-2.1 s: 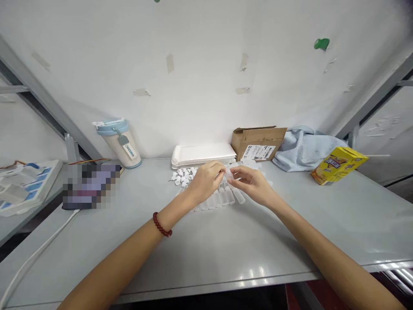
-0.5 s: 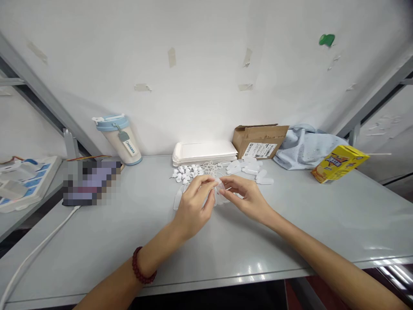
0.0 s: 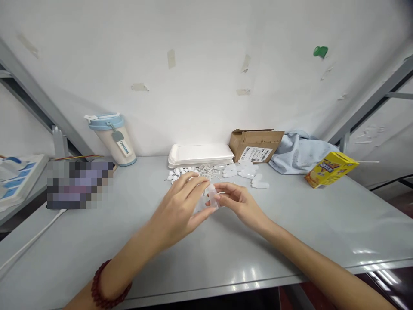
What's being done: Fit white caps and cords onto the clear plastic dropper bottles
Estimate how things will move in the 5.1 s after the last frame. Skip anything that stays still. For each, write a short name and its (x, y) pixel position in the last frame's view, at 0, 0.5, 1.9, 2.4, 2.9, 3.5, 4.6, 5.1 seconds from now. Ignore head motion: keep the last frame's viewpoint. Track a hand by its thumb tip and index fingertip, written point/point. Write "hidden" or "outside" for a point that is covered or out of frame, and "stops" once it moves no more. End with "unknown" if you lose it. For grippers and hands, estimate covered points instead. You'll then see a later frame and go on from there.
clear plastic dropper bottle: (212, 196) (195, 225) (168, 242) stops
clear plastic dropper bottle: hidden hidden hidden hidden hidden (234, 174) (230, 176) (220, 182)
white cap with cord: (210, 186) (194, 209) hidden (171, 224) (171, 224) (171, 224) (171, 224) hidden
left hand: (212, 205)/(214, 186) (190, 234)/(197, 212) (166, 255)/(178, 225) (189, 198)/(192, 192) (202, 174)/(206, 174) (198, 163)/(207, 159) (193, 184)/(200, 182) (198, 189)/(206, 188)
right hand: (216, 195)/(210, 188) (205, 212)/(201, 208) (220, 185)/(217, 186) (239, 169)/(236, 168) (237, 176)/(231, 172) (235, 178)/(230, 172) (234, 176)/(228, 171) (224, 184)/(217, 178)

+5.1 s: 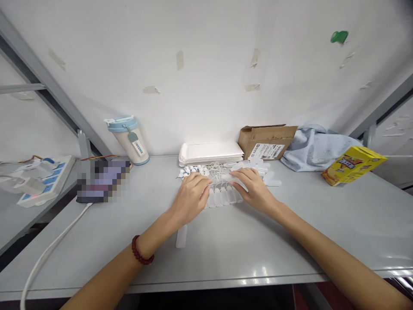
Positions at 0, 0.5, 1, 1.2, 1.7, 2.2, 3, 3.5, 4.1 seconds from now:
clear plastic dropper bottle: (230, 179) (225, 182) (224, 185) (224, 186) (223, 189) (223, 195) (226, 197) (229, 204) (215, 215)
white cap with cord: (211, 181) (215, 183) (216, 185) (215, 187) (216, 188) (217, 192) (223, 187) (228, 189) (215, 201)
left hand: (208, 186)/(215, 185) (211, 190)/(219, 188) (213, 190)/(220, 188) (215, 189)/(219, 191) (218, 189)/(218, 186) (223, 195)/(224, 194) (231, 210)/(228, 184) (232, 214)/(235, 190) (214, 218)/(219, 202)
right hand: (234, 182)/(227, 175) (231, 186)/(224, 180) (230, 188)/(224, 181) (229, 189)/(223, 182) (230, 193)/(221, 186) (229, 198)/(221, 189) (229, 191)/(217, 186) (231, 187)/(217, 196) (214, 221)/(202, 205)

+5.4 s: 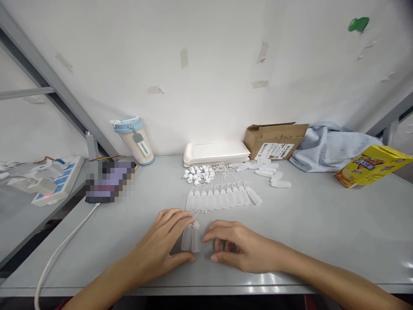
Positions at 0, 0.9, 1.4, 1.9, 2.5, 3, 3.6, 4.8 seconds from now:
clear plastic dropper bottle: hidden hidden hidden hidden hidden hidden (247, 168) (233, 179)
left hand: (191, 253)/(196, 222) (190, 258)/(195, 228) (191, 255)/(197, 227) (190, 257)/(195, 226) (192, 255)/(194, 223) (203, 189)/(208, 187) (212, 176)/(224, 179) (203, 187)/(210, 183)
right hand: (214, 262)/(201, 245) (218, 291)/(197, 252) (216, 289)/(195, 245) (217, 282)/(196, 242) (218, 282)/(199, 244) (253, 170)/(249, 167) (258, 175)/(243, 173) (241, 184)/(237, 184)

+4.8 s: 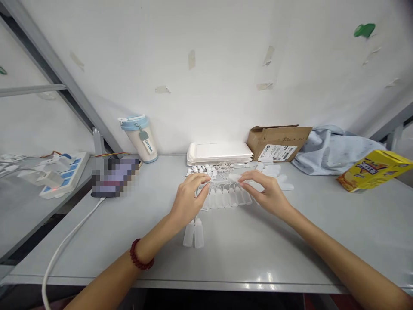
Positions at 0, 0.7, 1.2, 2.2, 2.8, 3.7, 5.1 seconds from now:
clear plastic dropper bottle: (236, 178) (227, 192) (227, 191) (230, 196) (231, 195) (233, 192) (215, 223)
white cap with cord: (210, 180) (215, 187) (216, 188) (223, 193) (225, 191) (229, 183) (210, 216)
left hand: (207, 185)/(213, 182) (214, 190)/(216, 187) (214, 190)/(218, 183) (218, 197)/(228, 192) (221, 203)/(233, 200) (218, 206)/(233, 203) (216, 227)/(217, 217)
right hand: (244, 184)/(239, 184) (235, 197)/(233, 198) (236, 196)/(234, 197) (233, 200)/(232, 193) (233, 202)/(226, 186) (234, 198)/(229, 183) (217, 226)/(218, 223)

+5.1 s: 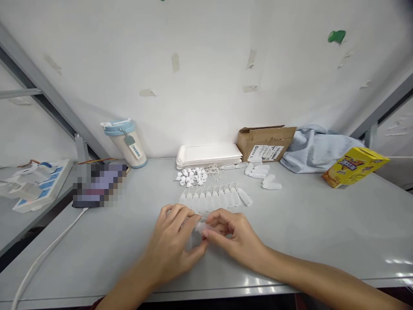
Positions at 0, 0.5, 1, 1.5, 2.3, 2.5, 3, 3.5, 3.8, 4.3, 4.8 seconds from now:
clear plastic dropper bottle: (202, 228) (209, 220) (198, 249) (194, 241) (194, 238) stops
white cap with cord: (197, 220) (206, 212) (199, 231) (195, 226) stops
white cap with cord: hidden hidden hidden hidden hidden hidden hidden hidden hidden (210, 168) (198, 175)
left hand: (203, 232)/(204, 222) (211, 227)/(209, 213) (192, 257)/(203, 232) (191, 248)/(198, 228) (182, 253)/(180, 225) (184, 253)/(181, 225) (201, 245)/(196, 215) (211, 174)/(212, 176) (212, 170)/(215, 173) (209, 169)/(213, 174) (197, 177)/(201, 173)
right hand: (204, 232)/(205, 228) (209, 223)/(211, 216) (205, 239)/(202, 242) (205, 241)/(201, 239) (204, 251)/(199, 244) (204, 251)/(200, 243) (206, 244)/(201, 245) (238, 175)/(237, 178) (236, 174)/(230, 168) (235, 176)/(228, 175) (235, 175)/(229, 176)

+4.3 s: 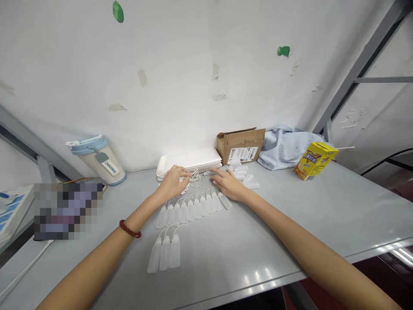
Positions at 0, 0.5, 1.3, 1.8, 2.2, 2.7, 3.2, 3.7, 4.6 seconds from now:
clear plastic dropper bottle: (214, 177) (212, 176) (204, 186) (203, 193) (203, 194) (200, 193) (196, 202) stops
white cap with cord: (190, 177) (176, 185) (180, 192) (182, 193) (183, 194) (188, 199) stops
left hand: (189, 177)/(194, 181) (174, 188)/(179, 183) (180, 193)/(179, 192) (178, 193)/(178, 193) (179, 194)/(179, 193) (186, 201)/(186, 200) (189, 204)/(189, 202) (190, 205)/(191, 205) (192, 207)/(191, 202)
right hand: (216, 181)/(210, 181) (216, 180)/(211, 181) (210, 188)/(208, 188) (204, 196)/(203, 191) (203, 196)/(202, 191) (202, 197)/(201, 188) (199, 206)/(194, 199) stops

